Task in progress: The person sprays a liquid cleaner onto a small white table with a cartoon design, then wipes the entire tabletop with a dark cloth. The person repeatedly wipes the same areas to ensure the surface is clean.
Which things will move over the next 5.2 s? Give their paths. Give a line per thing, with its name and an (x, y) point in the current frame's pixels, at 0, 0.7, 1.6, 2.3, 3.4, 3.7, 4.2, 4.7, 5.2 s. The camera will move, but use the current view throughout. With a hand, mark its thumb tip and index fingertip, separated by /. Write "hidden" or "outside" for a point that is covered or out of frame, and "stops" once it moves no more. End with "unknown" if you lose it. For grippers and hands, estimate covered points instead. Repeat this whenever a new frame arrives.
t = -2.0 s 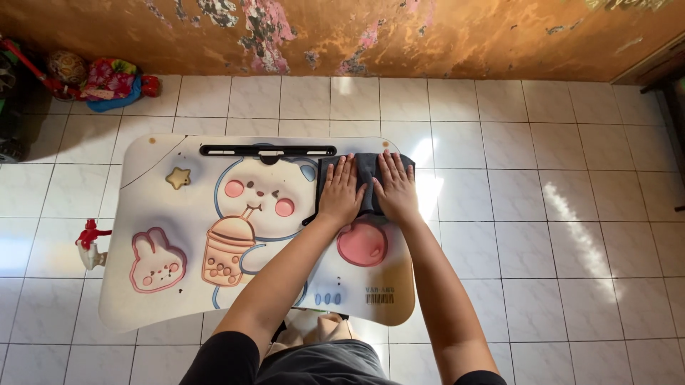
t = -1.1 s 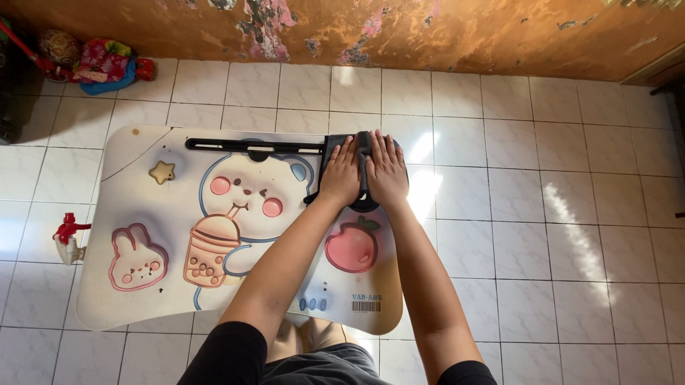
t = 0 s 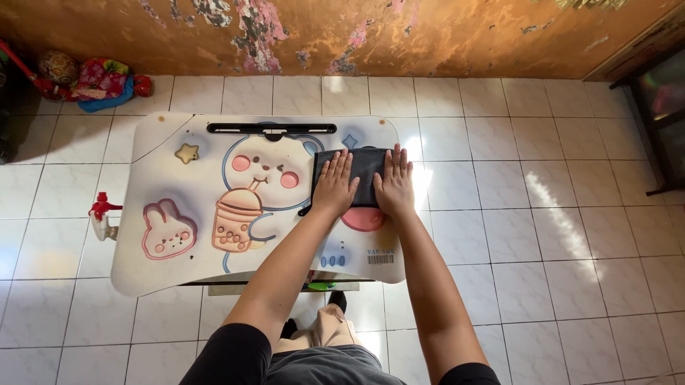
dark cloth: (362, 178) (360, 221) (350, 259) (343, 247) (325, 181) (321, 164) (318, 156) (317, 155) (317, 164)
left hand: (358, 179)/(351, 155) (351, 221)/(344, 194) (339, 260)/(331, 230) (332, 248)/(322, 217) (315, 182)/(304, 152) (311, 168)/(301, 137) (308, 160)/(300, 131) (305, 156)/(296, 132) (302, 164)/(293, 141)
right hand: (375, 174)/(386, 151) (369, 219)/(372, 196) (359, 257)/(362, 233) (351, 244)/(352, 219) (331, 180)/(332, 156) (327, 162)/(329, 140) (324, 152)/(327, 129) (323, 154)/(319, 129) (309, 163)/(316, 139)

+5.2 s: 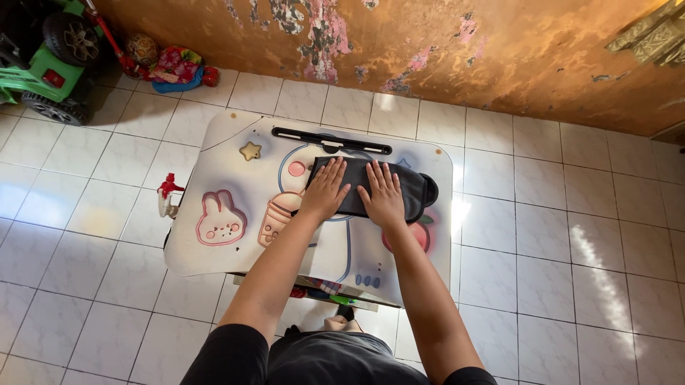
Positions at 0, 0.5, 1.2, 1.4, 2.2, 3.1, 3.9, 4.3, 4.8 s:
dark cloth: (364, 189) (355, 219) (331, 264) (325, 269) (324, 270) (323, 227) (323, 182) (325, 175) (325, 174)
left hand: (350, 187)/(345, 163) (339, 216)/(337, 190) (318, 259)/(316, 232) (312, 265)/(311, 238) (311, 266)/(308, 239) (312, 225)/(308, 196) (311, 178)/(308, 152) (312, 172)/(309, 146) (310, 172)/(308, 147)
right hand: (357, 188)/(367, 165) (347, 219)/(356, 196) (323, 266)/(334, 241) (319, 271)/(331, 246) (316, 270)/(328, 244) (318, 228)/(328, 203) (317, 182)/(325, 159) (316, 176)/(323, 152) (318, 176)/(326, 152)

